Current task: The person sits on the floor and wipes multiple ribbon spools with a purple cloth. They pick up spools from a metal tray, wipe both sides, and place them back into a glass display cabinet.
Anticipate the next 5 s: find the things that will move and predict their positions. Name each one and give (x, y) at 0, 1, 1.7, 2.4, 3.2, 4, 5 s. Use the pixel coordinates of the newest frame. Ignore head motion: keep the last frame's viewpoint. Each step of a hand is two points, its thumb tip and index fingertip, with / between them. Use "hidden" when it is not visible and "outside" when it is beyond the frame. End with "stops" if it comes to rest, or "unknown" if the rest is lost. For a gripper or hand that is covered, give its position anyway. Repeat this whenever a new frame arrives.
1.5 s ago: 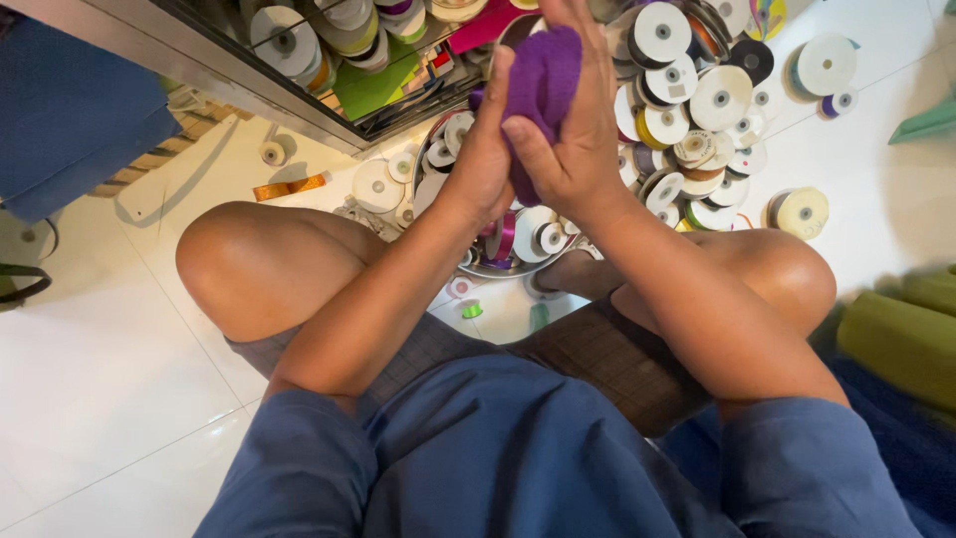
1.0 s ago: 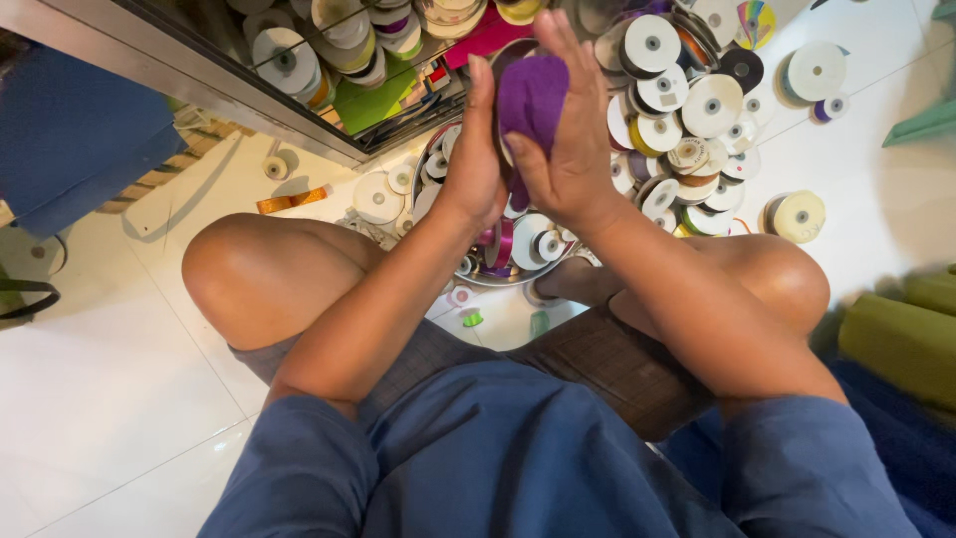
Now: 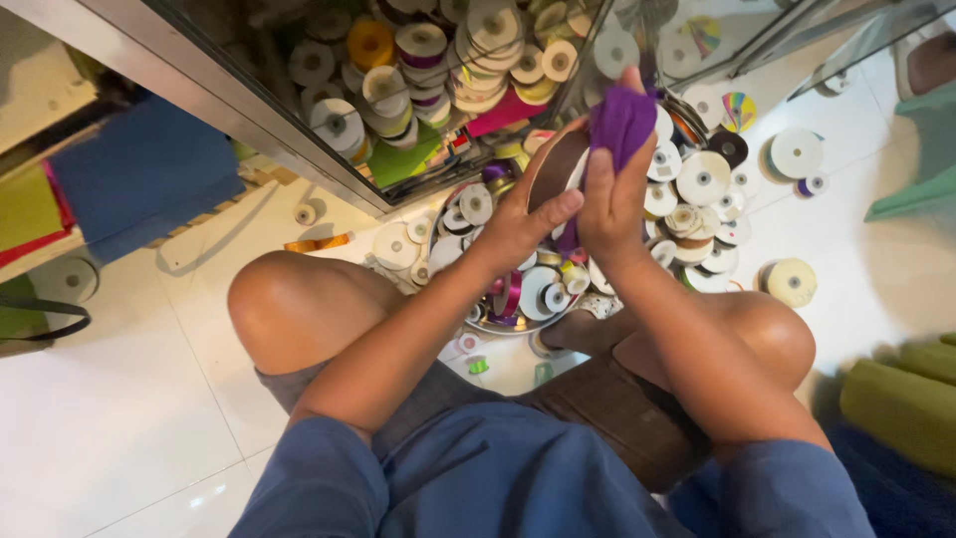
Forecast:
purple cloth: (618, 131) (598, 151) (590, 229) (577, 166) (598, 197) (643, 149) (642, 193)
brown ribbon spool: (559, 170) (549, 172) (584, 178) (551, 161) (582, 170) (564, 151) (550, 151)
left hand: (581, 204)/(581, 132) (560, 205)/(569, 144) (574, 218)/(604, 153) (544, 202)/(566, 141) (561, 211)/(592, 145) (550, 200)/(575, 128) (547, 195)/(558, 141)
right hand: (603, 159)/(639, 93) (592, 149)/(597, 146) (617, 156)/(589, 161) (539, 206)/(569, 193) (623, 129)/(590, 128) (662, 127)/(665, 128) (636, 163)/(630, 156)

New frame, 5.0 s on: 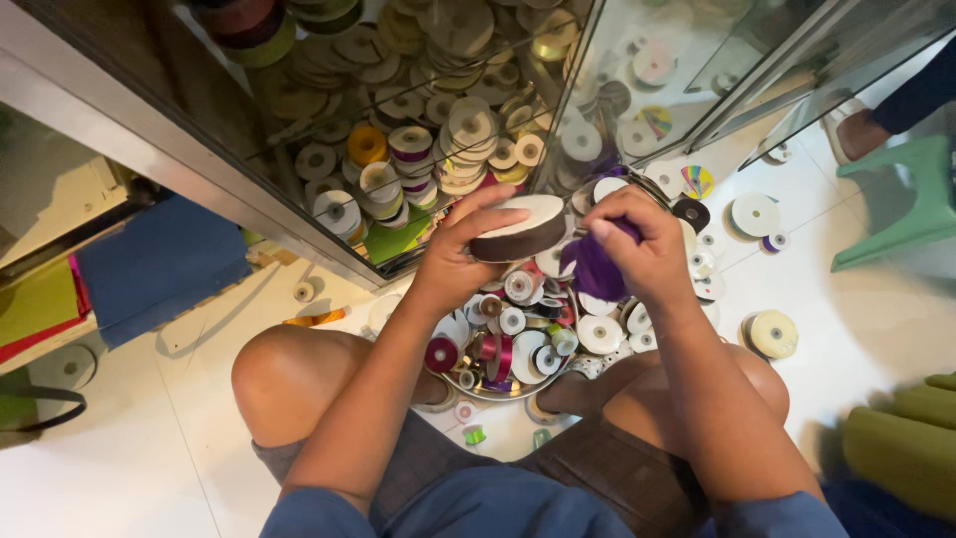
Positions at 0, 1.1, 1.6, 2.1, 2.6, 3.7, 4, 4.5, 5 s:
purple cloth: (600, 260) (583, 305) (571, 299) (578, 313) (591, 263) (518, 276) (517, 280) (565, 270) (564, 280)
brown ribbon spool: (518, 229) (538, 244) (539, 230) (528, 256) (517, 244) (511, 261) (501, 246) (513, 255) (523, 262)
left hand: (521, 265)/(524, 220) (543, 276)/(549, 240) (554, 272)/(555, 247) (548, 313)/(561, 237) (465, 209)/(526, 200) (494, 219)/(530, 215) (476, 209)/(519, 203) (486, 207)/(535, 209) (505, 218)/(540, 213)
right hand: (592, 235)/(588, 230) (568, 249)/(542, 203) (571, 256)/(563, 215) (547, 277)/(540, 227) (633, 195)/(633, 166) (510, 261)/(499, 249) (518, 254)/(509, 240) (533, 256)/(533, 212) (522, 260)/(534, 232)

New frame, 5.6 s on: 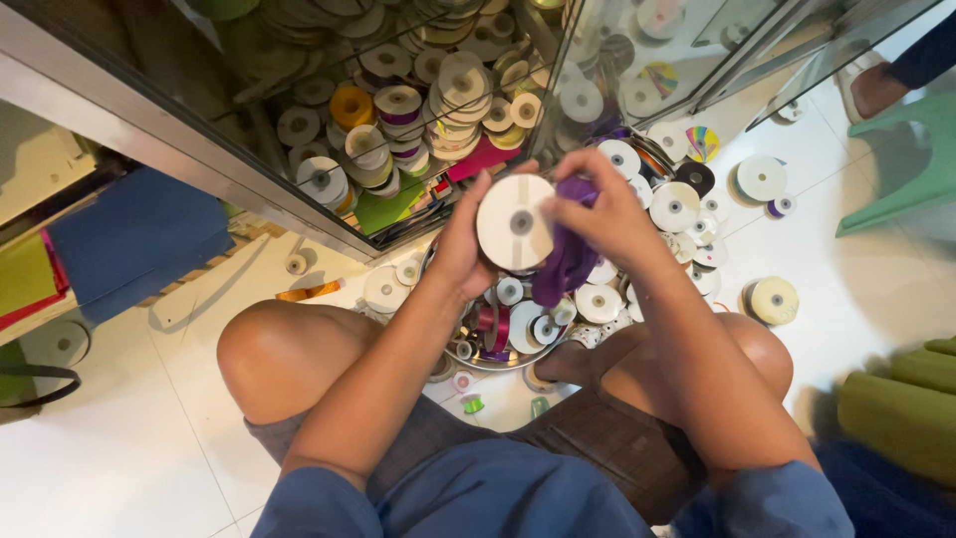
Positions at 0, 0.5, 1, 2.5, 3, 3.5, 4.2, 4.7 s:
purple cloth: (569, 242) (544, 200) (516, 240) (513, 212) (583, 187) (550, 234) (567, 220) (571, 205)
brown ribbon spool: (518, 221) (526, 229) (510, 220) (504, 233) (511, 191) (523, 204) (528, 209) (496, 187)
left hand: (491, 177)/(537, 172) (502, 201)/(530, 193) (484, 186)/(523, 178) (497, 183)/(532, 190) (521, 228)/(515, 165) (525, 235)/(536, 181) (525, 211)/(503, 174) (434, 188)/(476, 174)
right hand: (542, 220)/(557, 188) (523, 204)/(522, 179) (502, 233)/(492, 218) (512, 237)/(514, 213) (596, 162)/(592, 149) (566, 175)/(565, 171) (583, 175)/(552, 168) (583, 167)/(584, 157)

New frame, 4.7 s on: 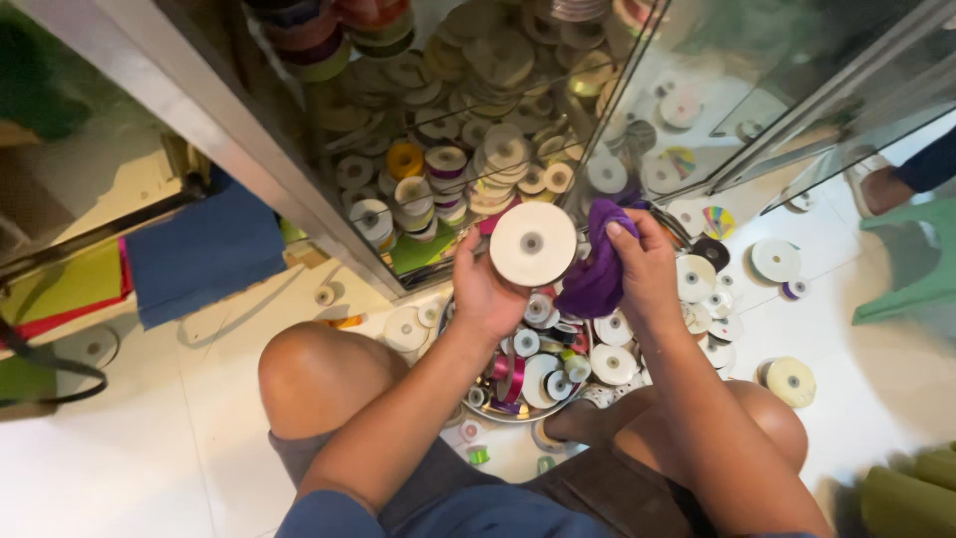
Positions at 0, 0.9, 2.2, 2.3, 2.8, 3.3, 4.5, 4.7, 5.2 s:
purple cloth: (599, 266) (530, 282) (575, 299) (576, 302) (560, 308) (570, 301) (759, 252) (755, 257) (735, 253)
left hand: (476, 239)/(515, 231) (484, 226)/(520, 210) (370, 0)/(393, 23) outside/(365, 7) (388, 31)/(395, 24) (390, 22)/(384, 14) (551, 385)/(556, 380) (542, 386)/(554, 367) (542, 392)/(544, 370)
right hand: (612, 233)/(613, 224) (524, 308)/(526, 279) (571, 307)/(571, 284) (570, 309)/(572, 287) (556, 321)/(553, 301) (572, 318)/(566, 295) (811, 243)/(818, 221) (809, 244)/(813, 226) (783, 236)/(793, 214)

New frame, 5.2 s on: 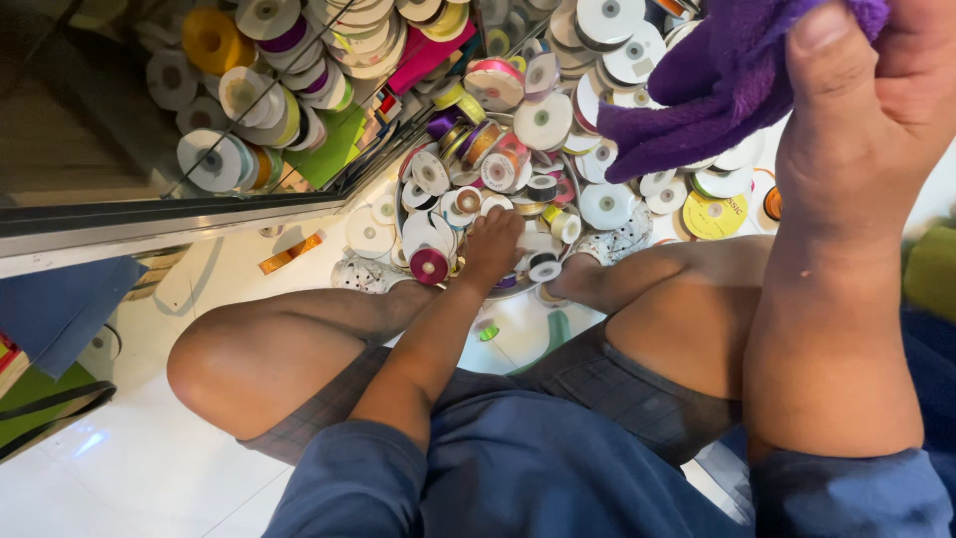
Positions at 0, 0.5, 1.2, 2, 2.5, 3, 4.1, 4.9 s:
purple cloth: (724, 82) (728, 87) (895, 2) (793, 34) (801, 10) (596, 95) (344, 184) (322, 230)
pink ribbon spool with white sides: hidden hidden hidden hidden hidden (506, 181) (310, 166) (345, 153)
left hand: (525, 261)/(520, 238) (520, 214)/(526, 196) (591, 172)/(593, 190) (576, 179)/(571, 175) (588, 179)/(590, 188) (506, 188)/(500, 198) (220, 179)/(261, 94) (272, 145)/(323, 82)
right hand: (823, 27)/outside (843, 12)/outside outside (894, 28)/outside (895, 11)/outside (638, 41)/(620, 10) (362, 227)/(332, 181) (336, 296)/(309, 231)

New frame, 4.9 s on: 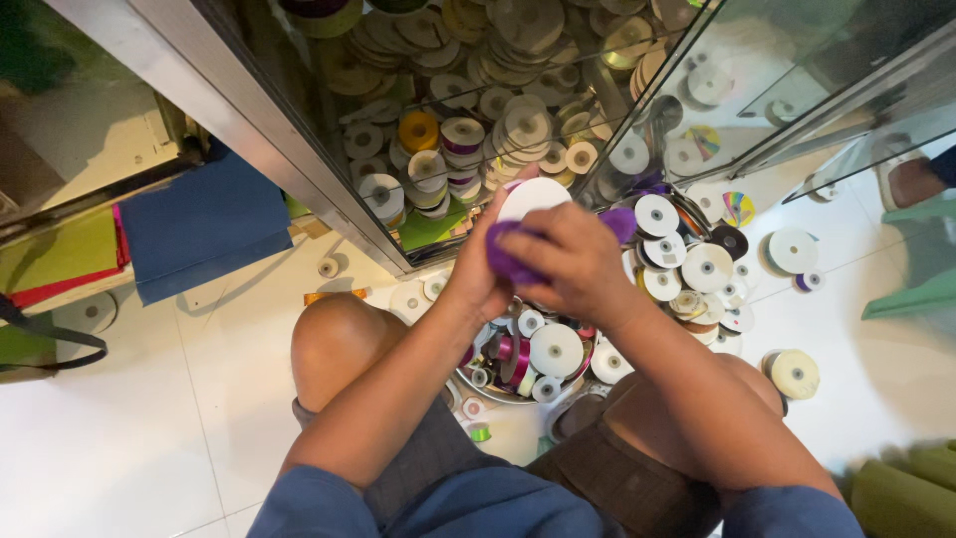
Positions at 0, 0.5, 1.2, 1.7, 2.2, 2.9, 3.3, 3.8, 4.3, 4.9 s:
purple cloth: (520, 251) (524, 254) (548, 220) (591, 218) (570, 223) (542, 256) (544, 250) (569, 226) (539, 260) (576, 225)
pink ribbon spool with white sides: (533, 218) (541, 215) (540, 233) (530, 216) (526, 227) (527, 218) (533, 222) (532, 224) (512, 208) (535, 225)
left hand: (501, 196)/(537, 177) (492, 175)/(558, 186) (498, 194)/(551, 184) (521, 202)/(532, 173) (499, 213)/(528, 175) (490, 207)/(516, 168) (504, 209)/(529, 174) (489, 203)/(528, 176) (463, 193)/(498, 162) (488, 198)/(533, 185)
right hand: (510, 295)/(505, 250) (514, 292)/(506, 250) (539, 243)/(541, 211) (590, 227)/(599, 170) (563, 239)/(573, 198) (524, 286)/(518, 255) (533, 276)/(529, 246) (574, 226)/(562, 194) (536, 272)/(523, 251) (566, 250)/(564, 221)

